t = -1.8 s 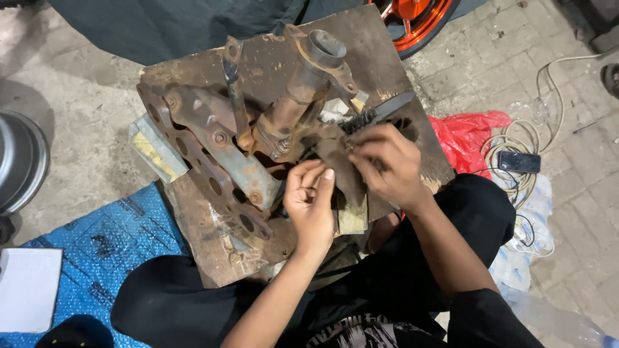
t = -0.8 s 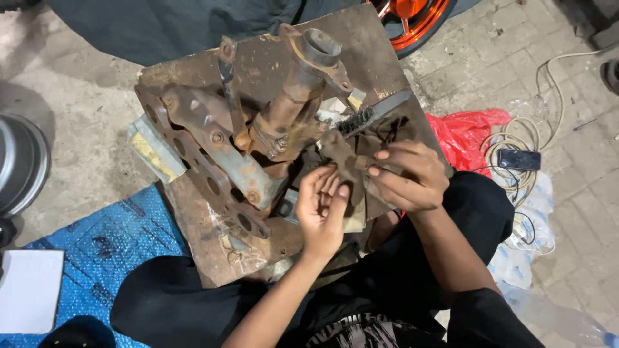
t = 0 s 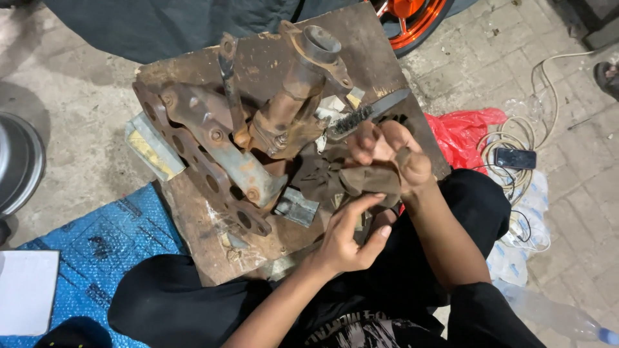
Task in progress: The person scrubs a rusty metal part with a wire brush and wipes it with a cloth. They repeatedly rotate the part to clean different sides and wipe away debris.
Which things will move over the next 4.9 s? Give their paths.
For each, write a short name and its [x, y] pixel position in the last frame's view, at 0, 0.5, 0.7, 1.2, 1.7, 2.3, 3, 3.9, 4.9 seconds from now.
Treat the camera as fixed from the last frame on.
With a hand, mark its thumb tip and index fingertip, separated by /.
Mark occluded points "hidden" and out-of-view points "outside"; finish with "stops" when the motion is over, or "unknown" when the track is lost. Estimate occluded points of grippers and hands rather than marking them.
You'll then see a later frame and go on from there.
dirty brown cloth: [353, 181] [343, 164] [367, 148] stops
small brown sandpaper piece: [401, 155] [401, 112] [345, 128] [303, 143] [306, 139] [291, 150] [289, 147] [296, 133] [299, 138]
left hand: [391, 227]/[385, 195] [387, 222]/[388, 197] [379, 245]/[386, 213] [278, 159]/[278, 126] [274, 142]/[254, 126] [277, 135]/[251, 133] [272, 131]/[246, 145] [272, 137]/[248, 157] [275, 141]/[249, 160]
right hand: [411, 157]/[399, 150] [405, 110]/[422, 101] [353, 130]/[349, 123] [307, 140]/[300, 138] [312, 133]/[306, 132] [290, 149]/[284, 152] [290, 151]/[286, 156] [302, 135]/[299, 138] [298, 139]/[298, 146]

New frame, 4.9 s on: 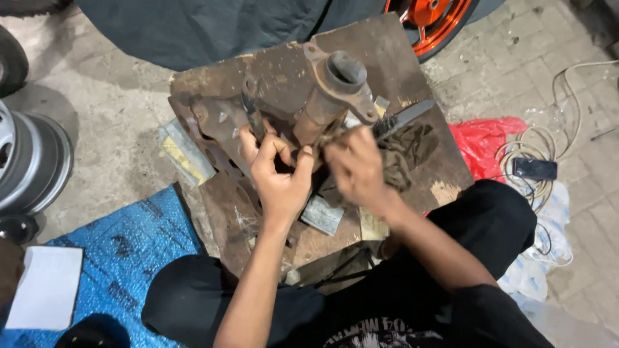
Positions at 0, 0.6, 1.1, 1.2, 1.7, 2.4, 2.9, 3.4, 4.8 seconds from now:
small brown sandpaper piece: [327, 146] [321, 154] [322, 157] [326, 147] [324, 146] [323, 157] [319, 162] [321, 157] [336, 150]
right hand: [327, 148]/[326, 154] [321, 162]/[318, 163] [323, 161]/[321, 166] [329, 146]/[326, 148] [327, 148]/[323, 153] [323, 158]/[321, 162] [323, 165]/[315, 169] [323, 160]/[320, 164] [343, 149]/[336, 145]

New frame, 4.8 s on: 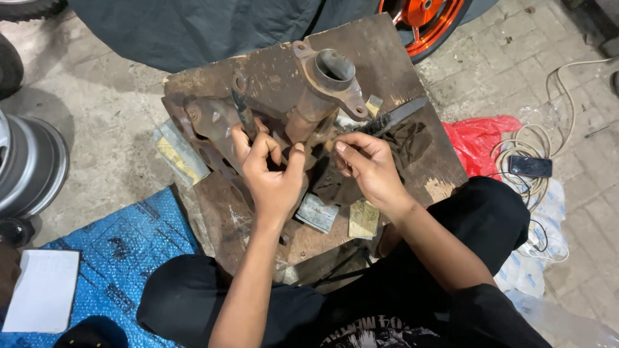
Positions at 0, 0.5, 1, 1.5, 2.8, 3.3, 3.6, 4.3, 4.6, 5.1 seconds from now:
dirty brown cloth: [395, 153] [395, 153] [395, 153] [395, 153] [395, 153] [395, 153] [395, 153] [371, 169] [378, 180] [361, 182]
small brown sandpaper piece: [331, 146] [313, 150] [316, 144] [314, 149] [317, 143] [335, 145] [351, 148] [387, 132] [371, 149] [353, 173]
left hand: [296, 146]/[271, 170] [295, 144]/[272, 168] [296, 144]/[272, 168] [296, 143]/[272, 167] [296, 146]/[271, 171] [298, 145]/[275, 166] [302, 141]/[281, 153] [349, 185]/[348, 172] [356, 173]/[355, 172] [340, 169]/[342, 167]
right hand: [337, 145]/[331, 140] [312, 153]/[313, 145] [317, 139]/[315, 142] [313, 149]/[311, 150] [321, 141]/[317, 146] [340, 151]/[334, 142] [357, 155]/[349, 143] [389, 140]/[390, 134] [376, 155]/[374, 147] [362, 179]/[363, 170]

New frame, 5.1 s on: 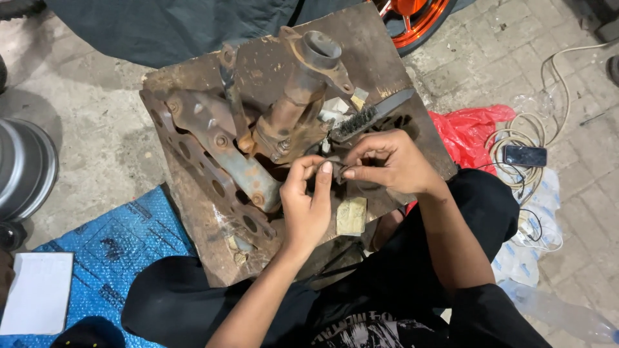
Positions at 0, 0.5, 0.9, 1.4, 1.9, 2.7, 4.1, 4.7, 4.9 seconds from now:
dirty brown cloth: [343, 178] [343, 182] [343, 181] [350, 177] [343, 183] [338, 185] [333, 184] [332, 181] [334, 187]
small brown sandpaper piece: [339, 169] [340, 170] [339, 167] [348, 148] [337, 167] [347, 169] [355, 141] [342, 165] [340, 160]
left hand: [324, 166]/[327, 164] [334, 171]/[339, 166] [332, 172]/[336, 166] [332, 173]/[338, 168] [328, 171]/[333, 165] [318, 172]/[324, 164] [309, 174]/[311, 164] [347, 178]/[333, 164] [335, 170]/[335, 169]
right hand: [348, 176]/[348, 167] [340, 176]/[343, 169] [345, 172]/[344, 166] [352, 143]/[349, 146] [342, 167]/[342, 164] [345, 174]/[351, 165] [359, 139]/[357, 141] [346, 159]/[347, 163] [346, 160]/[343, 162]

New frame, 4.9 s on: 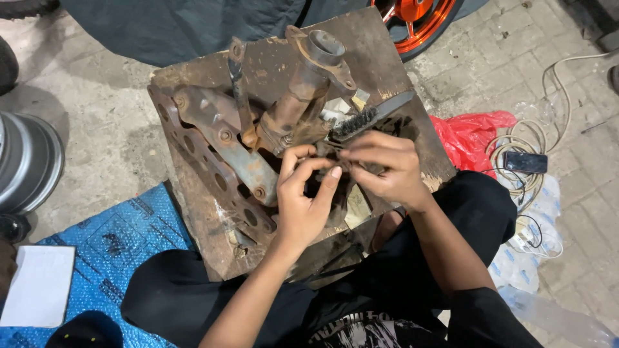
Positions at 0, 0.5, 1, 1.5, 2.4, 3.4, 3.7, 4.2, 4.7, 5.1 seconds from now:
dirty brown cloth: [336, 182] [339, 186] [304, 193] stops
small brown sandpaper piece: [341, 158] [335, 161] [327, 134] [298, 139] [292, 153] [300, 147] [295, 152] [297, 149] stops
left hand: [337, 166]/[336, 166] [331, 166]/[333, 160] [254, 117]/[206, 85] [285, 139]/[225, 107] [273, 142]/[227, 111] [285, 139]/[223, 109] stops
right hand: [347, 158]/[344, 160] [341, 164]/[340, 160] [323, 129]/[322, 128] [296, 137]/[299, 138] [292, 154]/[291, 156] [298, 148]/[297, 149] [291, 155]/[287, 158] [293, 152]/[290, 154] [297, 151]/[295, 156] [301, 146]/[297, 146]

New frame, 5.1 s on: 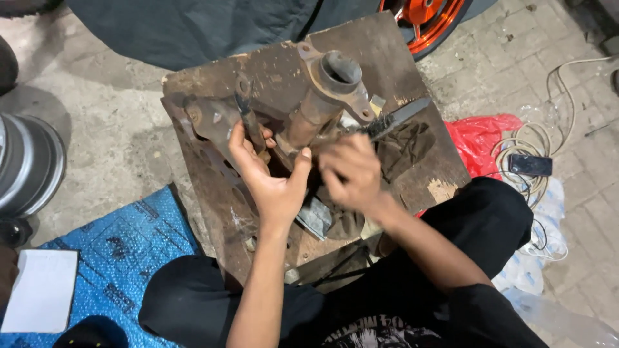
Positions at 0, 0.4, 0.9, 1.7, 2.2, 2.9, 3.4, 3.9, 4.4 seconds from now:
small brown sandpaper piece: [320, 157] [318, 156] [321, 152] [319, 145] [328, 142] [319, 160] [319, 154] [321, 147] [322, 145]
right hand: [321, 154]/[317, 154] [316, 161]/[312, 161] [322, 154]/[315, 154] [326, 145]/[316, 147] [338, 139]/[329, 139] [320, 163]/[313, 160] [315, 165]/[313, 155] [324, 156]/[318, 144] [339, 153]/[319, 145]

